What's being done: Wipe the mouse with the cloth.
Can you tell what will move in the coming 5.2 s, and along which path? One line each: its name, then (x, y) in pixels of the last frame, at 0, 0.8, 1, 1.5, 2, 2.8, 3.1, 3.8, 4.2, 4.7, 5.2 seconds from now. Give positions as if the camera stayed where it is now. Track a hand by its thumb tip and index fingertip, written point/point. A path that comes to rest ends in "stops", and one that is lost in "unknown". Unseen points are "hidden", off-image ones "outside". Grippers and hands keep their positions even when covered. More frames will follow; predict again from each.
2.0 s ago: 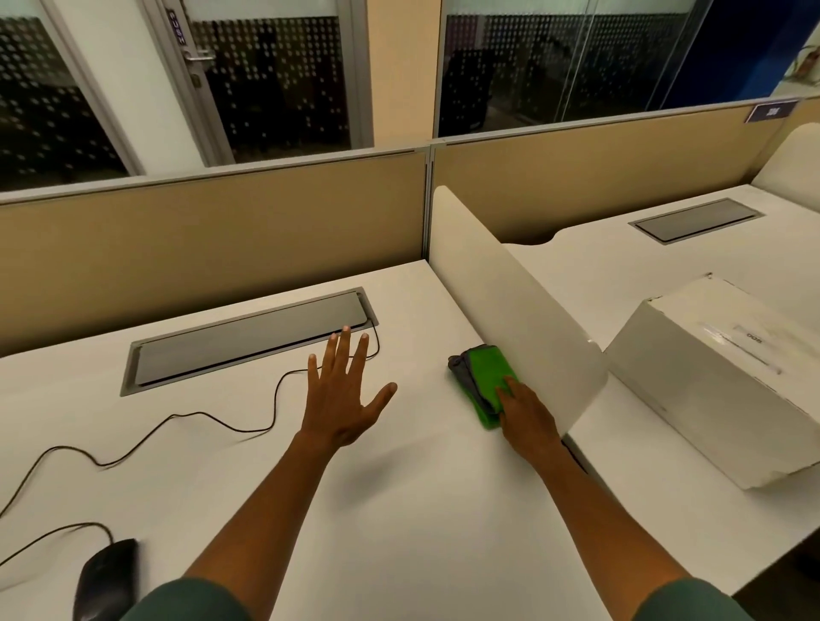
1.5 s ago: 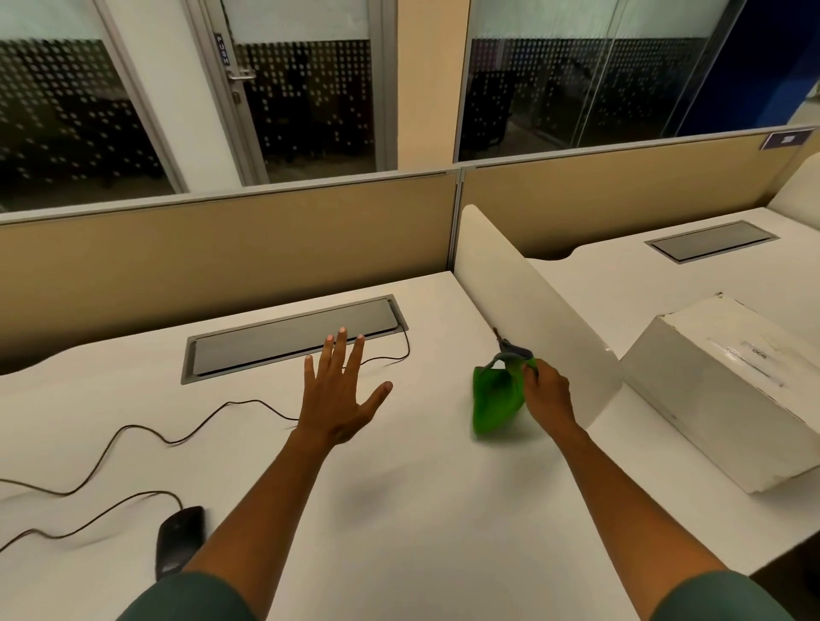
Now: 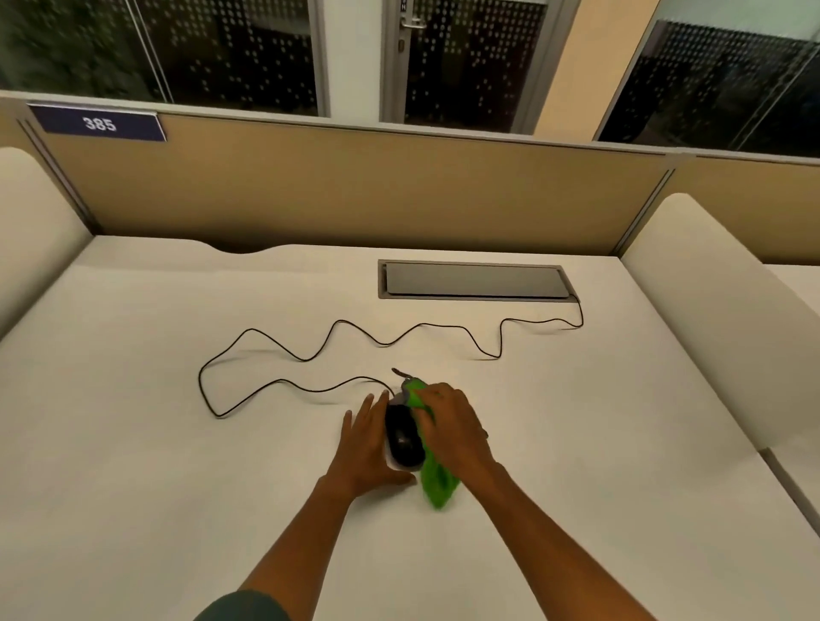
green and grey cloth: (433, 448) (431, 430) (432, 436) (434, 442) (437, 450) (445, 419) (450, 435) (435, 468) (431, 440) (436, 465) (448, 479)
left hand: (420, 479)/(387, 394) (414, 463)/(385, 394) (408, 450)/(384, 394) (415, 461)/(387, 396) (418, 464)/(387, 396) (417, 465)/(385, 395) (417, 465)/(388, 396) (410, 450)/(391, 397) (414, 461)/(383, 395) (409, 454)/(388, 397) (416, 464)/(389, 397)
right hand: (419, 404)/(414, 394) (417, 474)/(394, 443) (422, 480)/(401, 451) (416, 470)/(418, 463) (423, 478)/(416, 448) (426, 418)/(412, 389) (431, 434)/(420, 405) (408, 462)/(395, 445) (384, 432)/(387, 412) (411, 465)/(396, 449) (425, 484)/(421, 479)

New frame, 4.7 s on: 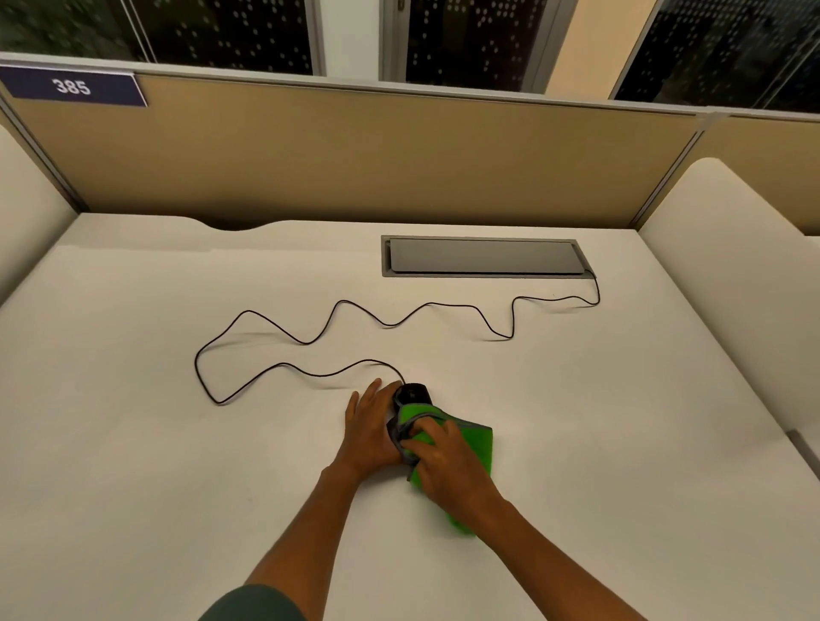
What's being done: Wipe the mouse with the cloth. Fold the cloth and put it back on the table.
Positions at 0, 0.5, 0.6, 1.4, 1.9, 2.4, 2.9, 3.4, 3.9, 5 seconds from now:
green and grey cloth: (450, 455) (462, 469) (463, 468) (475, 432) (471, 479) (445, 438) (457, 462) (486, 456) (507, 440) (582, 428)
left hand: (420, 443)/(396, 382) (427, 453)/(397, 382) (428, 452)/(397, 382) (429, 455)/(398, 381) (428, 452)/(397, 381) (412, 435)/(395, 388) (421, 441)/(397, 383) (428, 454)/(398, 382) (442, 406)/(420, 369) (557, 392)/(568, 376)
right hand: (422, 454)/(406, 438) (437, 474)/(433, 469) (438, 458)/(431, 453) (441, 415)/(430, 387) (430, 514)/(425, 472) (401, 429)/(391, 415) (423, 462)/(413, 454) (466, 436)/(457, 431) (519, 390)/(517, 375) (634, 407)/(624, 397)

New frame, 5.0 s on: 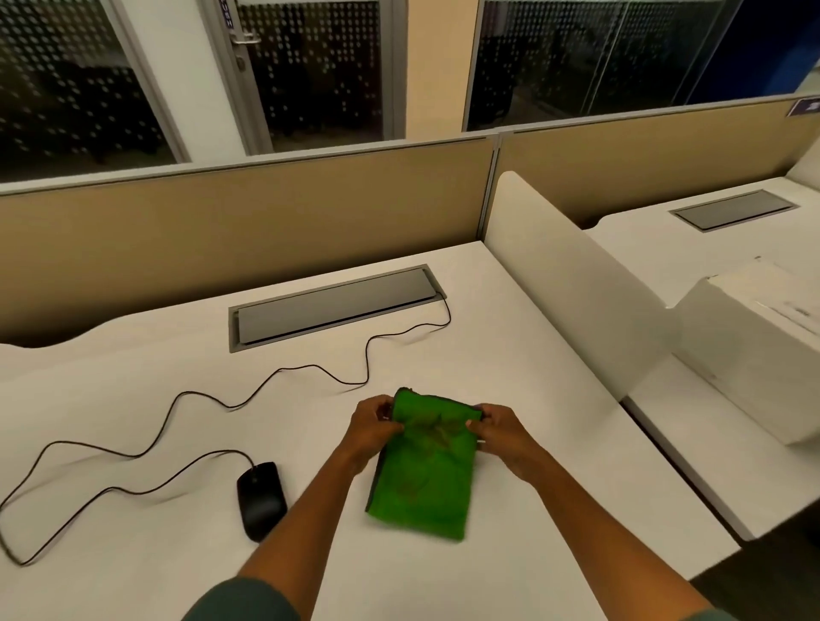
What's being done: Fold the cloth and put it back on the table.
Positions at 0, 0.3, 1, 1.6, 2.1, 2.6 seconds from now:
green and grey cloth: (425, 462) (428, 440) (431, 456) (438, 456) (447, 423) (536, 358)
left hand: (396, 433)/(405, 414) (389, 415)/(397, 394) (419, 436)/(418, 400) (417, 447)/(415, 412) (427, 399)/(414, 362) (465, 372)/(440, 341)
right hand: (469, 426)/(459, 419) (470, 417)/(457, 402) (446, 437)/(450, 407) (418, 488)/(425, 437) (430, 472)/(426, 429) (522, 376)/(529, 350)

